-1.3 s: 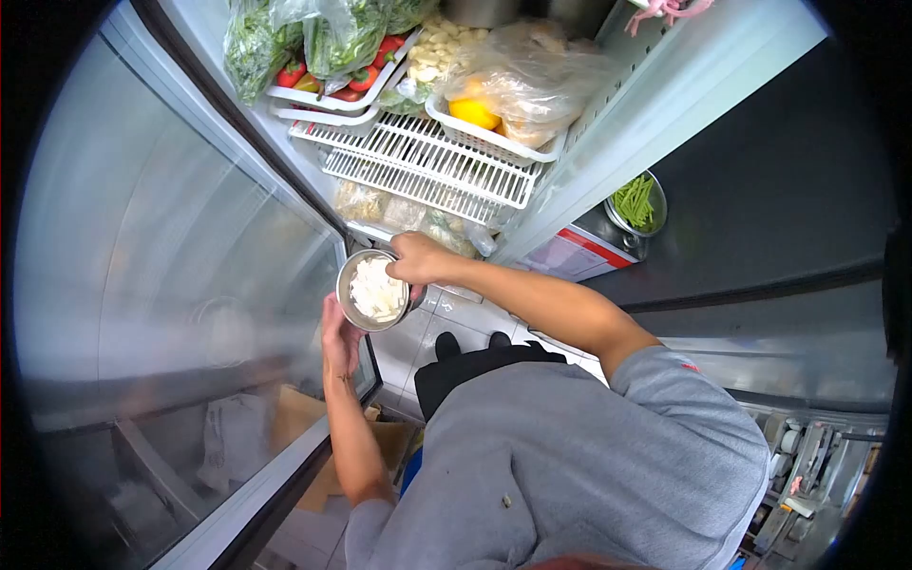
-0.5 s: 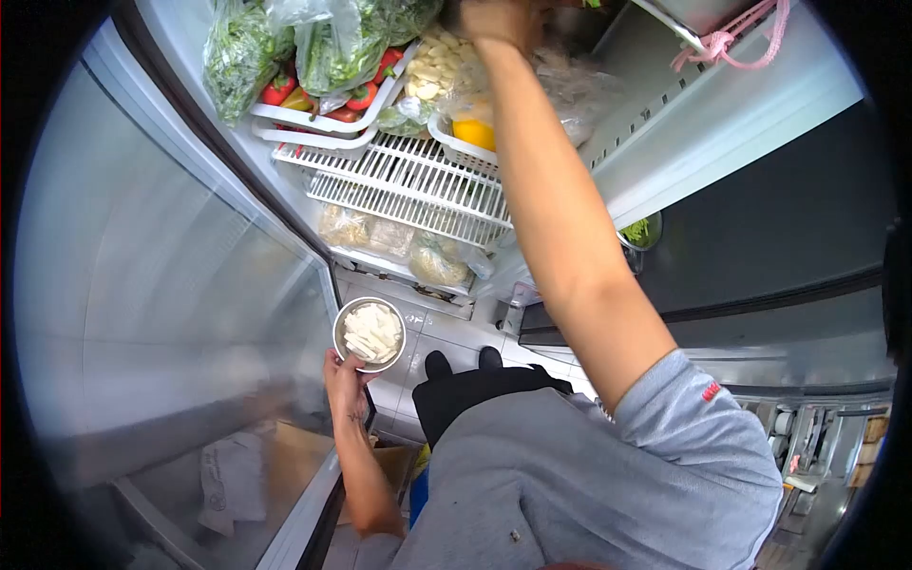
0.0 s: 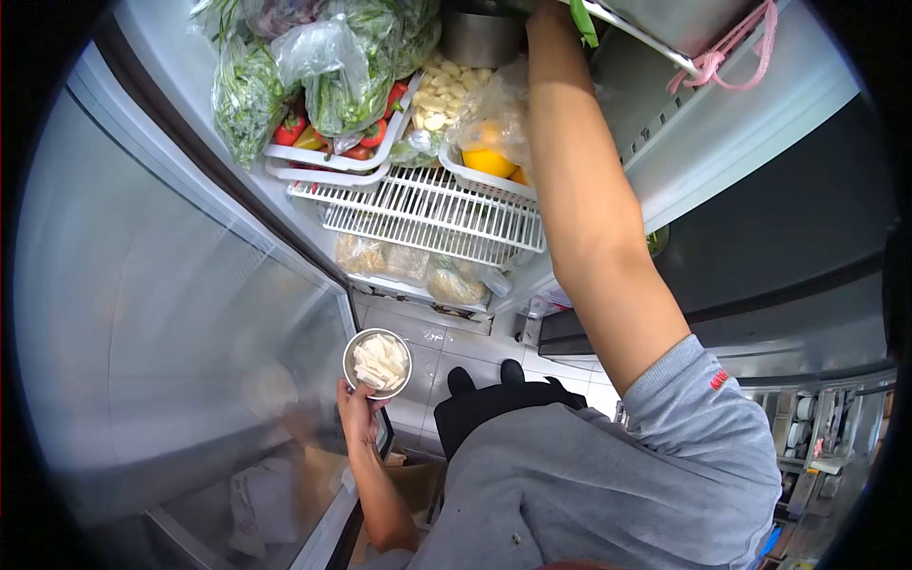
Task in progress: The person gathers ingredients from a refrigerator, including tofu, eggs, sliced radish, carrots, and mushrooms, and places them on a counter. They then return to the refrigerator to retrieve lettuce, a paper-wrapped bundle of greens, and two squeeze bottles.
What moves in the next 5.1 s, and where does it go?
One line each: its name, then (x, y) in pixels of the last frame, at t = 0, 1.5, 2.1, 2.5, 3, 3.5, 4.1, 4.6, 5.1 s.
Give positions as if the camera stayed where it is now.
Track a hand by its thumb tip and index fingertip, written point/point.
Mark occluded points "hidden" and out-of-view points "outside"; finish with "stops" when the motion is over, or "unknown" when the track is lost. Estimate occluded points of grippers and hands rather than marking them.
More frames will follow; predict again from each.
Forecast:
steel bowl of white strips: (378, 363) (372, 367) (407, 389) (493, 403) (503, 397) (613, 408) (687, 409) (758, 407) (780, 388)
steel bowl of tofu cubes: (480, 33) (481, 39) (503, 174) (622, 375) (693, 414) (754, 445) (773, 486) (791, 476) (815, 439)
left hand: (368, 385)/(360, 376) (365, 390)/(355, 382) (402, 412)/(389, 405) (488, 420)/(481, 410) (499, 408)/(500, 397) (605, 402)/(603, 396) (686, 416)/(683, 412) (757, 409)/(754, 408) (780, 390)/(777, 387)
right hand: outside (471, 56)/(495, 40) (523, 253)/(554, 214) (631, 407)/(642, 383) (684, 442)/(697, 427) (740, 463)/(749, 461) (766, 490)/(768, 495) (785, 480)/(787, 486) (811, 442)/(812, 446)

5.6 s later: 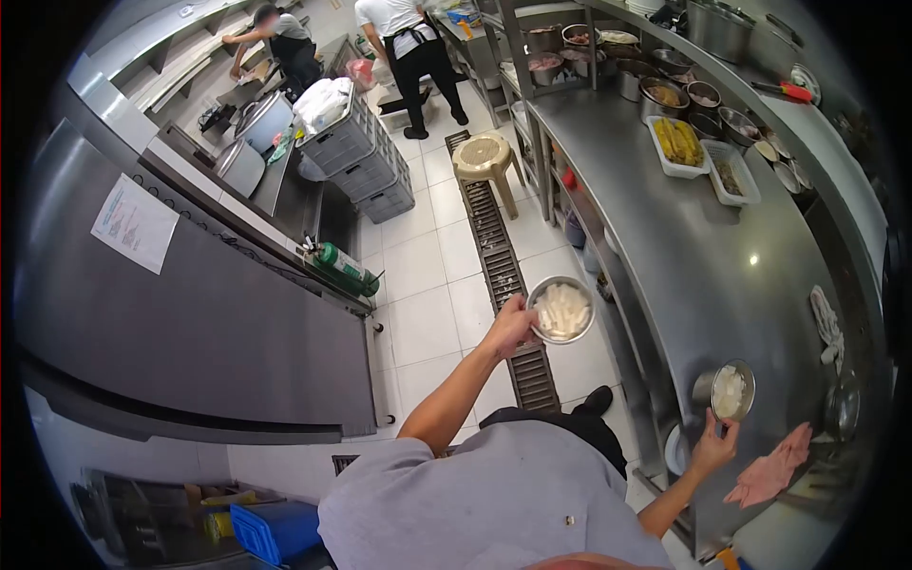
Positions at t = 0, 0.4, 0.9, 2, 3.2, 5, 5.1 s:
steel bowl of white strips: (560, 311) (656, 259) (695, 250) (697, 241) (749, 358) hidden hidden
steel bowl of tofu cubes: (727, 392) (743, 318) (747, 298) stops
steel bowl of carrot slices: hidden hidden hidden (684, 270) (686, 241) (748, 169) (766, 191)
left hand: (533, 319)/(528, 310) (636, 259)/(628, 252) (678, 242)/(674, 237) (682, 228)/(679, 213) (668, 249)/(672, 234) (727, 174)/(728, 146) (747, 189)/(747, 158)
right hand: (714, 410)/(723, 422) (735, 337)/(747, 345) (743, 318)/(750, 315) (714, 259)/(719, 255) (764, 382)/(769, 389) unknown

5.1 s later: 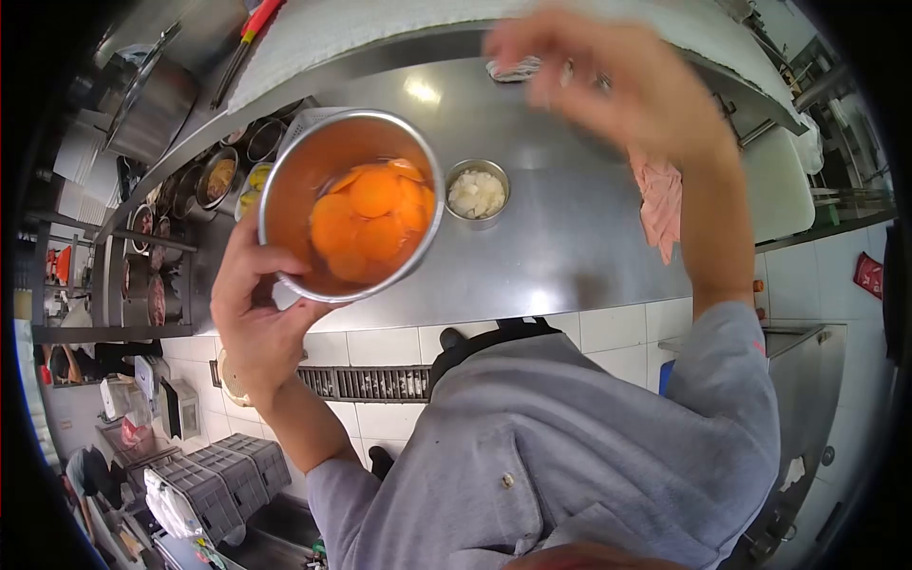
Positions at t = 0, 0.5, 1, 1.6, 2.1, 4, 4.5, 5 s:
steel bowl of tofu cubes: (476, 192) (478, 192) (479, 192) (482, 202) (565, 45) hidden hidden hidden
steel bowl of carrot slices: (352, 205) (579, 119) hidden hidden (715, 25) hidden hidden hidden
left hand: (342, 290)/(294, 261) (546, 218)/(485, 104) (479, 231)/(457, 206) (483, 231)/(471, 222) (535, 97)/(451, 65) (659, 482)/(659, 480) (623, 540)/(624, 536) outside
right hand: (538, 80)/(509, 43) (671, 197)/(693, 149) (741, 28)/(748, 27) (773, 58)/(783, 46) (764, 59)/(772, 51) outside outside outside

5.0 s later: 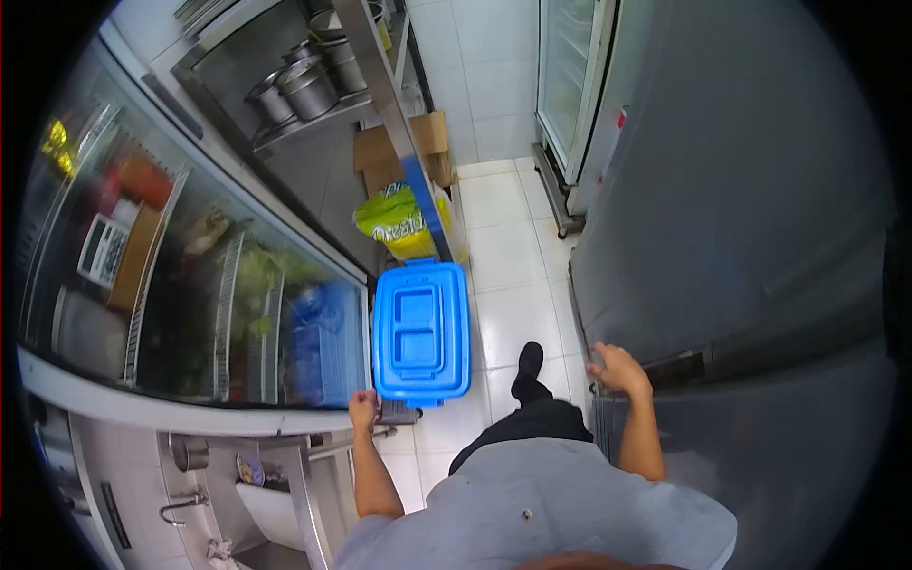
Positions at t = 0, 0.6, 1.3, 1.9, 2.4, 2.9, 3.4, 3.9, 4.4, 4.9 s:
steel bowl of white radish rounds: hidden (376, 17) (376, 17) (411, 8) (422, 35) (438, 93) (468, 271) (505, 520) outside outside
steel bowl of carrot sticks: hidden hidden (341, 23) (341, 23) (341, 23) (344, 6) outside (330, 216) outside outside
steel bowl of chopped greens: hidden hidden hidden (358, 31) (358, 31) (395, 25) (434, 21) (367, 249) outside outside
left hand: (374, 392)/(374, 395) (454, 246)/(452, 249) (440, 94)/(437, 97) (432, 27)/(409, 16) (443, 39)/(429, 39) (466, 93)/(456, 99) (503, 263)/(501, 285) (529, 496)/(536, 516) outside outside
right hand: (589, 367)/(594, 349) (500, 126)/(498, 118) (394, 20)/(392, 10) (430, 15)/(426, 7) (382, 11)/(366, 7) (356, 11)/(349, 5) (449, 2)/outside (372, 183)/(336, 167) outside outside

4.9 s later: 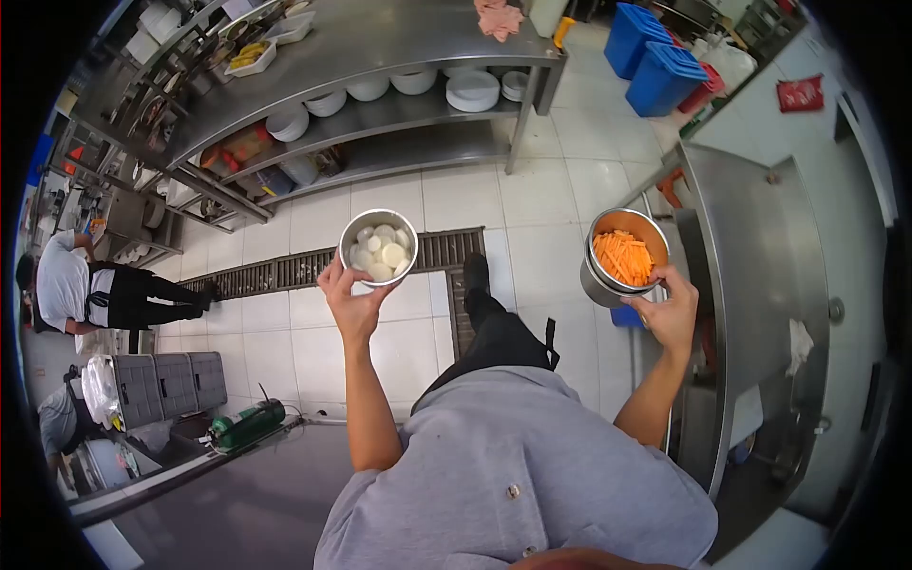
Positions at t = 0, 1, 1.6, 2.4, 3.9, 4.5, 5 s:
steel bowl of white radish rounds: (379, 247) (356, 38) stops
steel bowl of carrot sticks: (627, 252) (424, 21) stops
steel bowl of chopped greens: (600, 286) hidden hidden (422, 50) stops
left hand: (392, 283)/(370, 281) (361, 54)/(349, 53) (367, 49)/(354, 49) (369, 48)/(354, 49) (347, 38)/(341, 46) (389, 21)/(382, 23) (405, 14)/(398, 17)
right hand: (628, 298)/(652, 278) (466, 23)/(470, 17) (363, 35)/(363, 37) (377, 23)/(381, 22) (509, 35)/(518, 34) (434, 21)/(435, 12) (439, 8)/(444, 4)

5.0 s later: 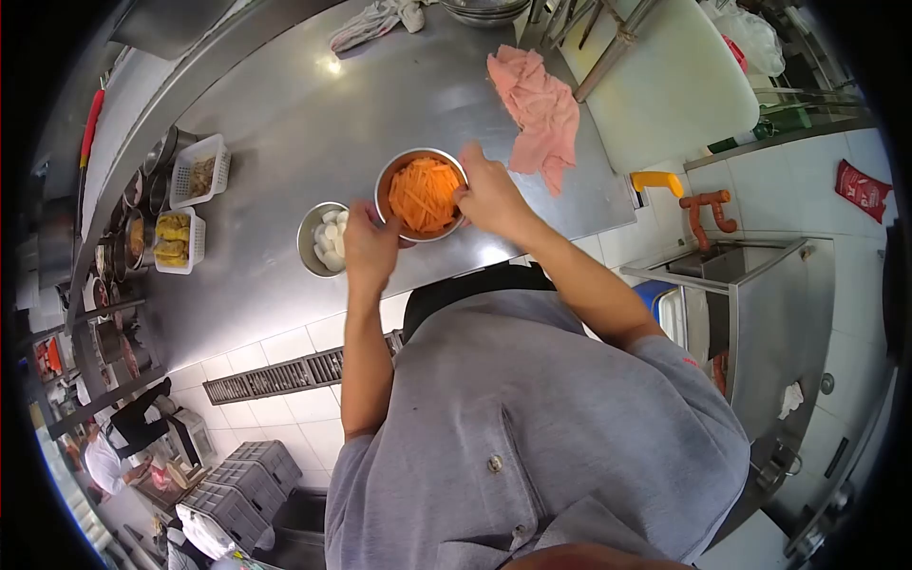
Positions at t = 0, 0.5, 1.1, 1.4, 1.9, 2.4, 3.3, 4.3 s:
steel bowl of tofu cubes: (168, 20) (168, 20) (168, 20) (168, 20) (168, 20) (168, 20) (168, 20) outside
steel bowl of white radish rounds: (326, 238) (326, 238) (338, 245) (340, 243) (320, 279) (299, 220) hidden outside
steel bowl of carrot sticks: (422, 195) (489, 139) (478, 142) stops
steel bowl of chopped greens: (428, 205) (428, 205) (449, 203) hidden hidden hidden hidden hidden
left hand: (396, 209)/(384, 210) (342, 264)/(314, 260) (348, 282)/(329, 282) (354, 281)/(330, 280) (337, 316)/(311, 314) (308, 303)/(264, 273) unknown
right hand: (460, 183)/(465, 166) (521, 135)/(527, 120) (484, 239)/(494, 214) unknown

